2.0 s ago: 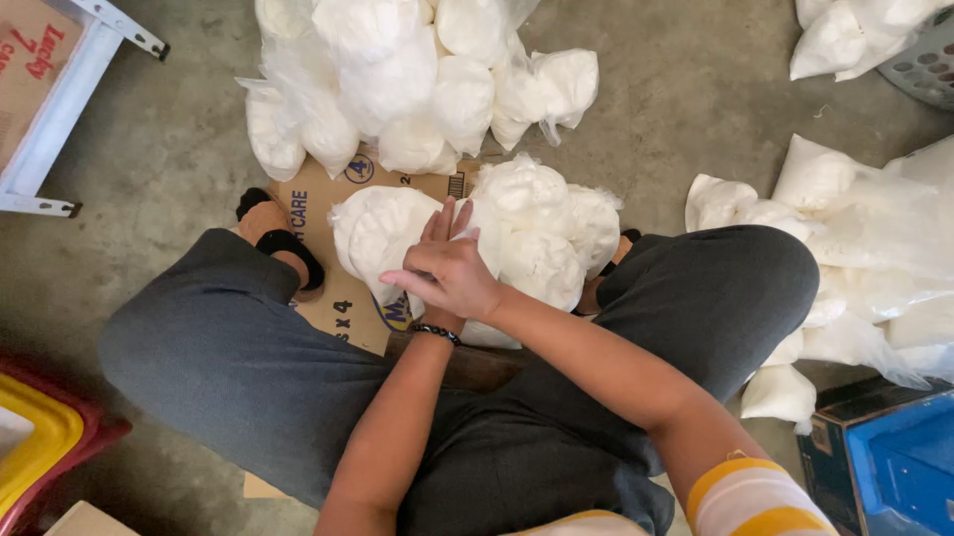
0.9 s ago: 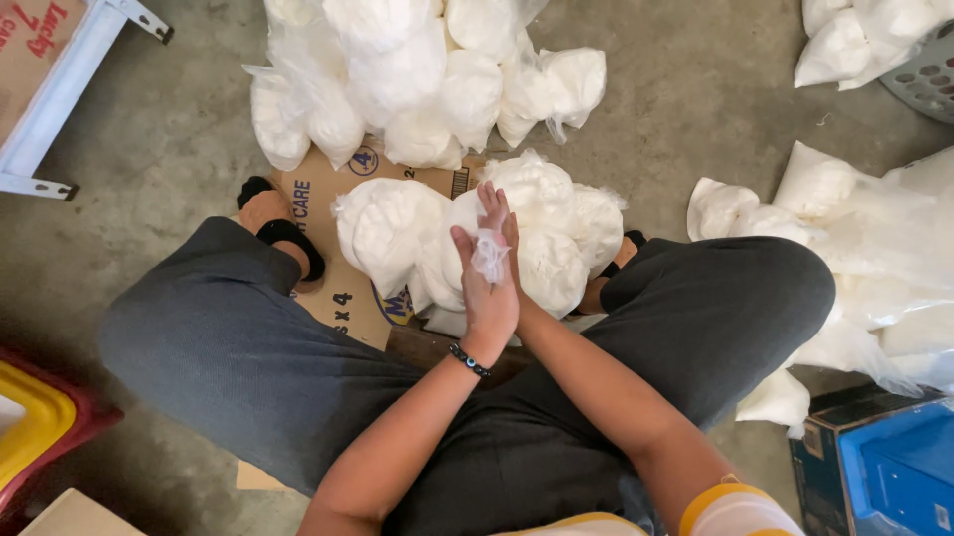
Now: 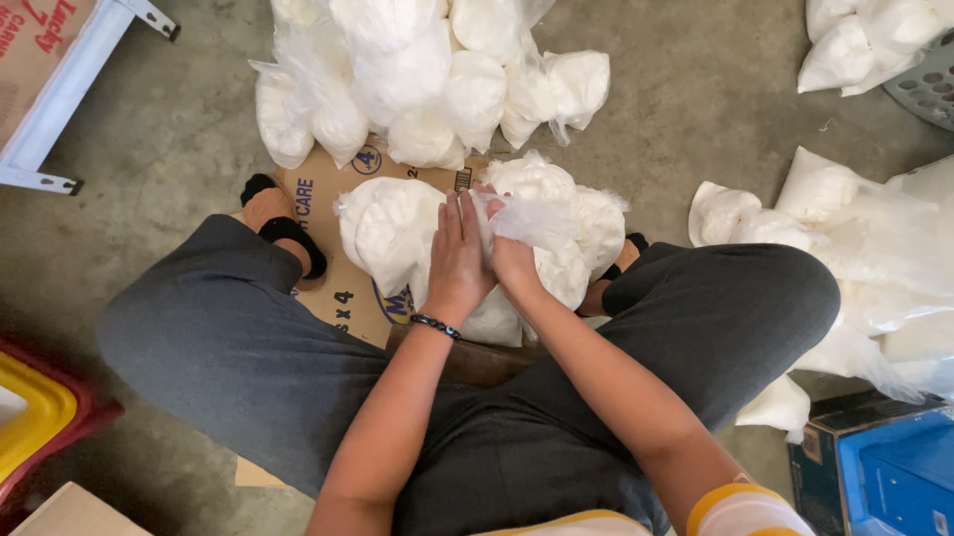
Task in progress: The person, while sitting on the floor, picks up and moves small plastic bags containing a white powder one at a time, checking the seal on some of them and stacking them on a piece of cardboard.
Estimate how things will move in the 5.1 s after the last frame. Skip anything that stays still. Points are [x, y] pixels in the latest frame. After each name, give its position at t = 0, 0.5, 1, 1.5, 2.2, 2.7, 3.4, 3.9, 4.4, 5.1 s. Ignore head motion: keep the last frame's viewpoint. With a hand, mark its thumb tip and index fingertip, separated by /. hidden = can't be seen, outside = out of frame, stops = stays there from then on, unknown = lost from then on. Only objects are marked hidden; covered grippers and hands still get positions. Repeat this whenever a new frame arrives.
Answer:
left hand: [495, 264]/[460, 193] [493, 236]/[463, 185] [476, 221]/[461, 185] [473, 212]/[460, 185] [471, 208]/[470, 185] [480, 221]/[458, 192] stops
right hand: [495, 203]/[478, 191] [491, 206]/[471, 208] [466, 223]/[448, 231] [443, 247]/[435, 231] [448, 234]/[424, 238] [484, 190]/[456, 185] [492, 188]/[465, 188] [488, 187]/[459, 187] [489, 185]/[458, 181] [483, 186]/[452, 182]

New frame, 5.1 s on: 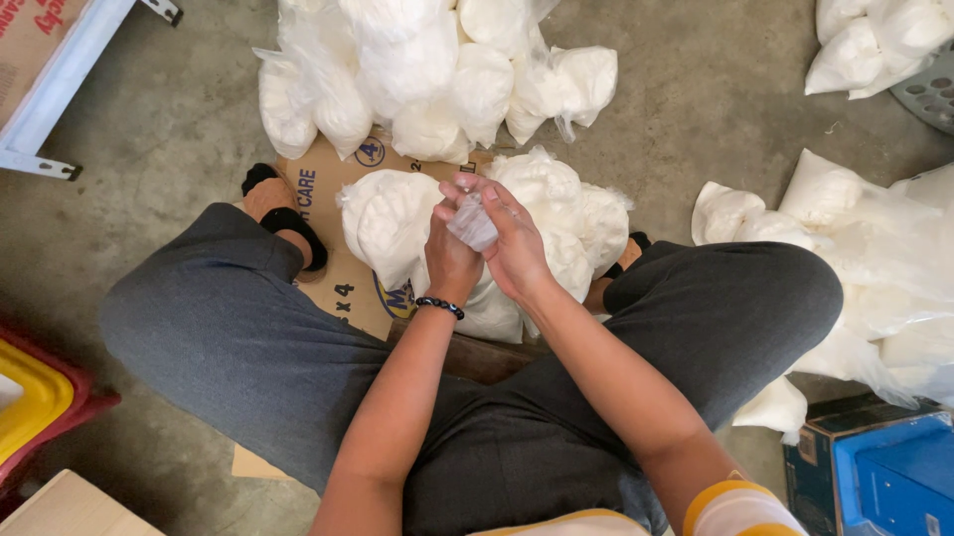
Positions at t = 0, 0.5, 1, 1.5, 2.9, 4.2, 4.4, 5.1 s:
clear plastic bag of white powder: [474, 231] [474, 232] [474, 232] [473, 232] [474, 227] [493, 223] [492, 222] [474, 217]
left hand: [484, 221]/[469, 200] [483, 225]/[472, 206] [488, 219]/[474, 195] [488, 219]/[473, 202] [478, 219]/[460, 185] [451, 197]/[472, 174] [447, 198]/[471, 177] [415, 200]/[451, 206]
right hand: [490, 187]/[459, 182] [488, 188]/[457, 183] [489, 186]/[457, 181] [488, 187]/[456, 184] [476, 198]/[485, 157] [524, 163]/[488, 180] [520, 166]/[506, 161] [500, 182]/[473, 196]

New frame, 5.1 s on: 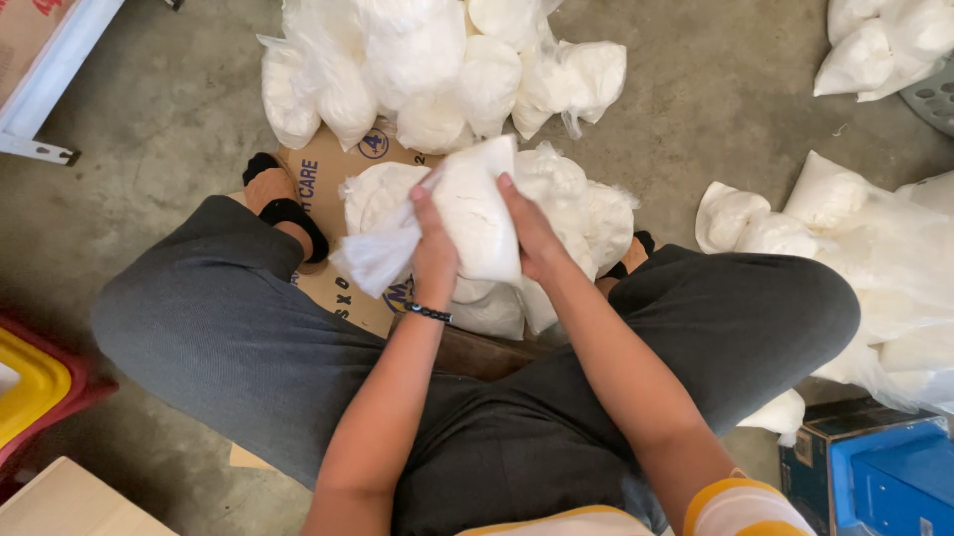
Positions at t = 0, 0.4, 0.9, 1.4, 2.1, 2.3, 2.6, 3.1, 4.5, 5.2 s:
clear plastic bag of white powder: [477, 211] [447, 200] [445, 203] [478, 233] [469, 233] [470, 233] [468, 235] [474, 237] stops
left hand: [418, 193]/[454, 199] [374, 187]/[405, 174] [368, 185]/[400, 174] [444, 195]/[458, 181] [488, 230]/[481, 195] [502, 243]/[500, 201] [519, 280]/[514, 206] [488, 249]/[451, 194] [478, 219]/[465, 181] [470, 224]/[462, 176]
right hand: [505, 177]/[477, 190] [474, 236]/[461, 250] [487, 266]/[480, 264] [490, 284]/[498, 177] [431, 252]/[481, 182] [440, 235]/[477, 183] [451, 232]/[467, 184] [468, 224]/[459, 194] [495, 265]/[481, 244] [494, 249]/[475, 205]

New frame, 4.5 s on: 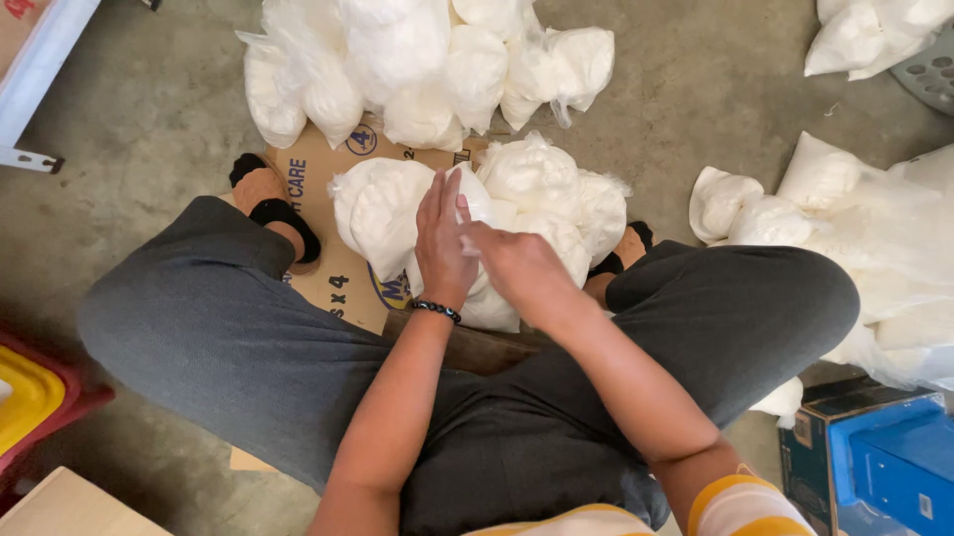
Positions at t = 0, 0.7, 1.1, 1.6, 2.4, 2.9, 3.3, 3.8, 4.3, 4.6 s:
clear plastic bag of white powder: [470, 223] [465, 221] [469, 222] [468, 213] [451, 243] [469, 232] stops
left hand: [468, 209]/[454, 171] [461, 215]/[450, 167] [473, 227]/[472, 216] [470, 196]/[470, 202] [509, 240]/[515, 216] [479, 230]/[481, 224] [476, 217]/[480, 212] [469, 211]/[474, 208] [476, 212]/[475, 213] [469, 214]/[471, 216]
right hand: [486, 255]/[471, 234] [485, 240]/[464, 195] [499, 222]/[502, 228] [439, 252]/[425, 251] [459, 248]/[444, 204] [489, 216]/[490, 213] [494, 214]/[497, 210] [473, 223]/[486, 209] [484, 213]/[503, 198] [482, 215]/[497, 194]

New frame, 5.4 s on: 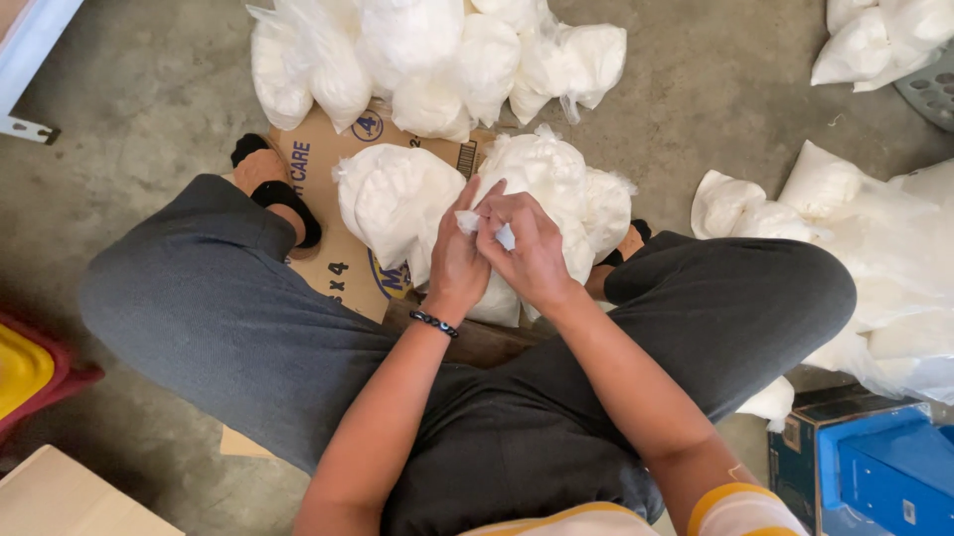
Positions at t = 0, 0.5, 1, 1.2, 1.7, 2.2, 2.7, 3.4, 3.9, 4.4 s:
clear plastic bag of white powder: [480, 231] [482, 209] [494, 201] [532, 191] [681, 79] [622, 126] [613, 150] [620, 141] stops
clear plastic bag of white powder: [592, 61] [592, 61] [592, 61] [592, 61] [592, 61] [592, 61] [592, 61] [613, 54] [681, 16] [531, 137]
left hand: [495, 225]/[491, 188] [419, 192]/[455, 184] [477, 208]/[468, 190] [522, 184]/[510, 162] [654, 47]/[632, 70] [592, 131]/[580, 117] [564, 121]/[558, 130] [596, 44]/[599, 45] outside [566, 22]/[556, 23]
right hand: [484, 223]/[492, 209] [504, 206]/[506, 181] [506, 201]/[513, 171] [576, 148]/[568, 120] [706, 53]/[696, 73] [637, 121]/[639, 123] [608, 103]/[603, 110] [632, 73]/[630, 79] outside [620, 84]/[616, 86]

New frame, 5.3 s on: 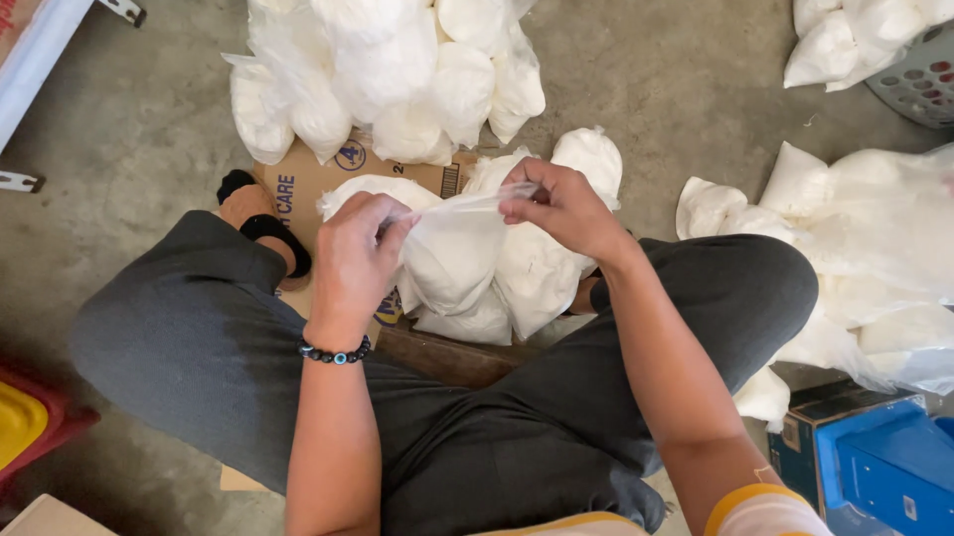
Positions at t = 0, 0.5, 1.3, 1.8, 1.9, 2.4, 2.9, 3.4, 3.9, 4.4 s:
clear plastic bag of white powder: [450, 261] [457, 266] [451, 242] [462, 239] [464, 232] [434, 207] [455, 213] [462, 214] [468, 222] [427, 224]
left hand: [415, 221]/[411, 215] [453, 286]/[419, 199] [497, 266]/[446, 231] [468, 247]/[431, 232] [463, 246]/[440, 224] [366, 211]/[381, 196] [396, 223]/[415, 200] [399, 223]/[422, 201] [400, 225]/[418, 210] [340, 214]/[362, 196]
right hand: [501, 221]/[497, 211] [468, 241]/[472, 232] [404, 301]/[395, 289] [392, 290]/[393, 281] [397, 269]/[398, 248] [472, 207]/[438, 204] [499, 183]/[455, 184] [503, 163]/[462, 166] [529, 135]/[486, 132] [456, 274]/[430, 253]

